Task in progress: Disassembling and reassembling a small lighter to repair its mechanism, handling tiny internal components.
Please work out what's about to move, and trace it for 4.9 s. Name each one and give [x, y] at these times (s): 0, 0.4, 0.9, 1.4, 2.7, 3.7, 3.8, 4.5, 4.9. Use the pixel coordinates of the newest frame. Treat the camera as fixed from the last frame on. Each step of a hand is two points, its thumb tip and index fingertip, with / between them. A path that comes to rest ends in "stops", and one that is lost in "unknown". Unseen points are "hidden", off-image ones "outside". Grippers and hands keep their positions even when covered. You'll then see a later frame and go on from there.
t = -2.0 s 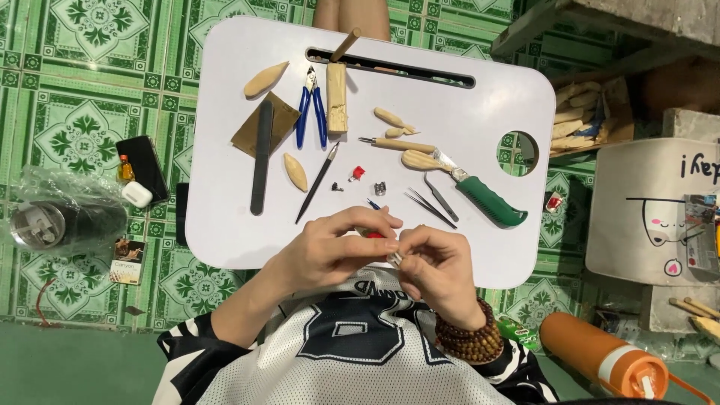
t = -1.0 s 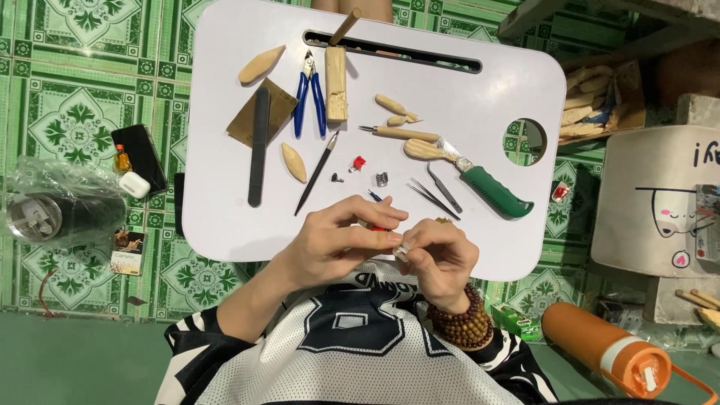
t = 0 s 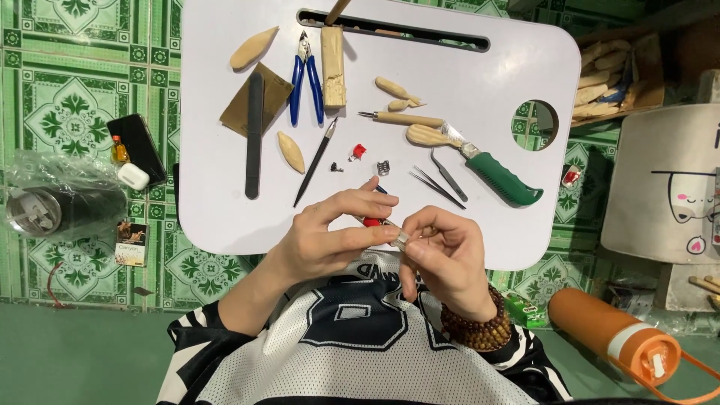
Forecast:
red lighter body: [378, 226] [376, 227] [377, 226] [376, 228] [381, 237] [410, 271] [411, 275] [403, 265] [388, 235]
left hand: [383, 235]/[396, 235] [382, 234]/[395, 234] [386, 238]/[396, 235] [386, 239]/[396, 238] [386, 247]/[397, 251] [405, 267]/[409, 262] [404, 271]/[411, 265] [396, 258]/[403, 256] [389, 236]/[395, 228]
right hand: [409, 245]/[401, 242] [406, 239]/[405, 238] [408, 241]/[406, 234] [405, 243]/[402, 233] [414, 246]/[402, 250] [432, 271]/[424, 262] [438, 279]/[427, 269] [421, 279]/[413, 253] [407, 244]/[407, 233]

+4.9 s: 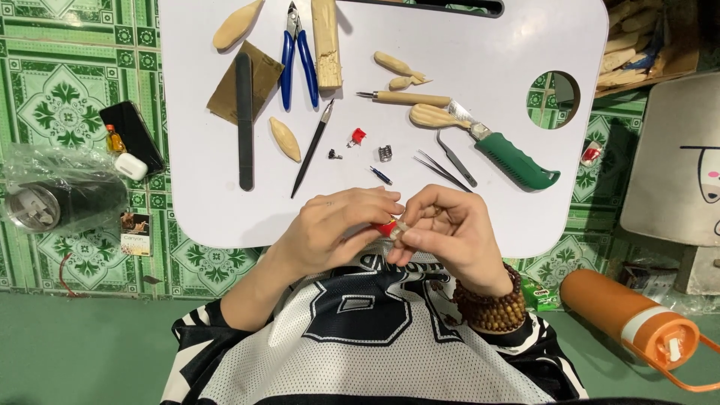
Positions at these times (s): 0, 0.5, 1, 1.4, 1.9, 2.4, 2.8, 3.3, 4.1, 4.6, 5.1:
red lighter body: [386, 227] [377, 201] [382, 201] [381, 202] [379, 201] [374, 206] [379, 221] [389, 226] [384, 210] stops
left hand: [387, 229]/[392, 220] [381, 209]/[386, 189] [378, 205]/[393, 186] [377, 207]/[392, 187] [381, 209]/[391, 184] [379, 214]/[385, 189] [386, 230]/[390, 203] [391, 227]/[392, 213] [383, 207]/[391, 202] [382, 204]/[392, 203] [369, 211]/[389, 204]
right hand: [406, 236]/[407, 224] [391, 222]/[394, 208] [405, 214]/[402, 213] [404, 210]/[397, 213] [396, 206]/[400, 204] [398, 213]/[395, 204] [397, 226]/[401, 219] [414, 225]/[411, 212] [407, 212]/[410, 212] [397, 208]/[397, 206] [396, 210]/[390, 209]

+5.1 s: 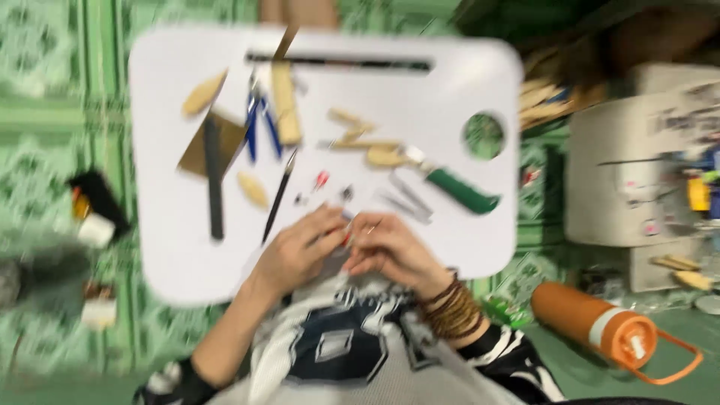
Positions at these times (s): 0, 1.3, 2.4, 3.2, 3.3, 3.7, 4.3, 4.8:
left hand: [333, 239]/[351, 231] [335, 230]/[339, 221] [341, 238]/[343, 233] [340, 239]/[344, 234] stops
right hand: [360, 236]/[355, 236] [362, 232]/[363, 226] [360, 238]/[355, 234] [364, 242]/[361, 233] [363, 242]/[361, 233] [362, 239]/[361, 234] [351, 253]/[358, 234] [349, 254]/[358, 241]

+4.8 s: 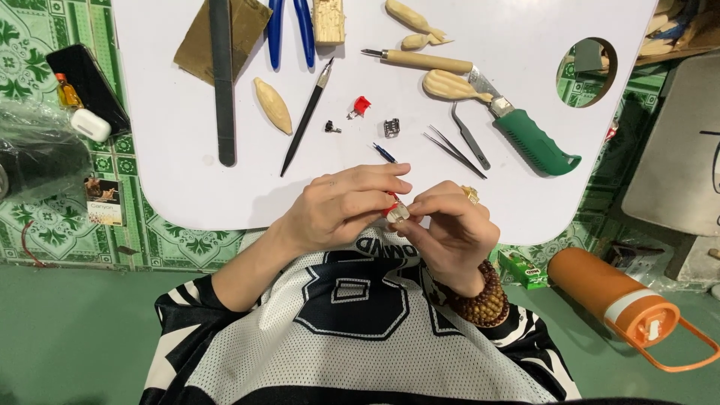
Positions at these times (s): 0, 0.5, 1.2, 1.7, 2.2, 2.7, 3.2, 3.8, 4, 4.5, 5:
red lighter body: [391, 208] [392, 209] [393, 209] [402, 200] [406, 187] [402, 184] [402, 176] [401, 181] [400, 177] stops
left hand: [394, 213]/[396, 204] [396, 215]/[396, 206] [395, 213]/[399, 206] [389, 203]/[398, 197] [393, 196]/[409, 185] [394, 185]/[413, 174] [388, 178]/[406, 168] [378, 188]/[414, 175] [380, 184]/[413, 169] [380, 181]/[412, 163] [390, 184]/[418, 165]
right hand: [394, 218]/[409, 205] [398, 221]/[410, 212] [399, 221]/[408, 214] [410, 203]/[404, 202] [417, 193]/[407, 191] [413, 184]/[411, 180] [415, 184]/[412, 186] [422, 190]/[420, 192] [420, 186]/[418, 191] [424, 184]/[420, 185] [422, 185]/[417, 180]

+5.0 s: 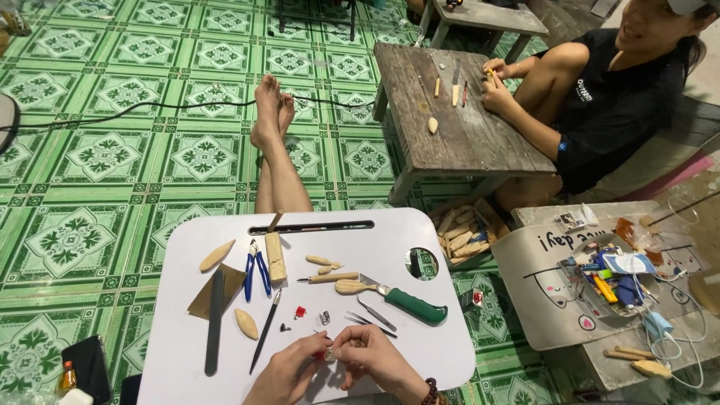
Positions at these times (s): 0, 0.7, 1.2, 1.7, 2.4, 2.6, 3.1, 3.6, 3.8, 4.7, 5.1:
red lighter body: [322, 354] [320, 351] [318, 356] [314, 360] [316, 363] [322, 355] [327, 355] [326, 359] [323, 364] stops
left hand: [319, 369]/[331, 344] [314, 369]/[319, 344] [316, 360]/[317, 345] [313, 363]/[313, 350] [313, 361]/[313, 350] [313, 355]/[321, 344] [318, 372]/[327, 349] [318, 369]/[324, 349] [312, 361]/[322, 349] [313, 367]/[320, 356] [315, 369]/[323, 358]
right hand: [336, 354]/[332, 353] [329, 365]/[330, 344] [318, 367]/[328, 353] [318, 368]/[328, 359] [321, 365]/[326, 359] [330, 364]/[332, 356] [332, 355]/[330, 355] [335, 360]/[337, 358] [335, 364]/[336, 367] [337, 372]/[337, 372] [335, 377]/[336, 374]

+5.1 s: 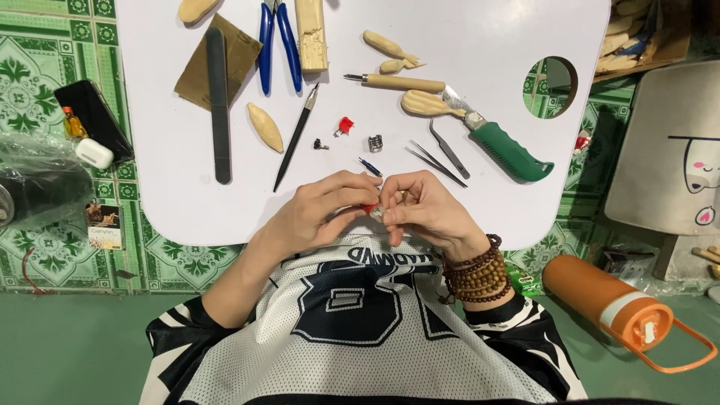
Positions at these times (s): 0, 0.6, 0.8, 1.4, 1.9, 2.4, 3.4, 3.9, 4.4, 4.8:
red lighter body: [370, 208] [364, 203] [364, 202] [363, 202] [363, 203] [366, 198] [365, 198] [364, 195] [369, 194] [371, 192]
left hand: [363, 210]/[376, 203] [364, 206]/[369, 195] [364, 207]/[369, 193] [363, 205]/[368, 191] [362, 205]/[369, 192] [369, 211]/[377, 197] [371, 205]/[378, 198] [366, 207]/[373, 195] [369, 203]/[382, 194] [371, 199]/[390, 191]
right hand: [382, 216]/[383, 209] [372, 212]/[382, 199] [368, 211]/[379, 200] [366, 207]/[379, 203] [373, 206]/[381, 205] [389, 203]/[386, 196] [379, 215]/[394, 219] [394, 201]/[390, 194] stops

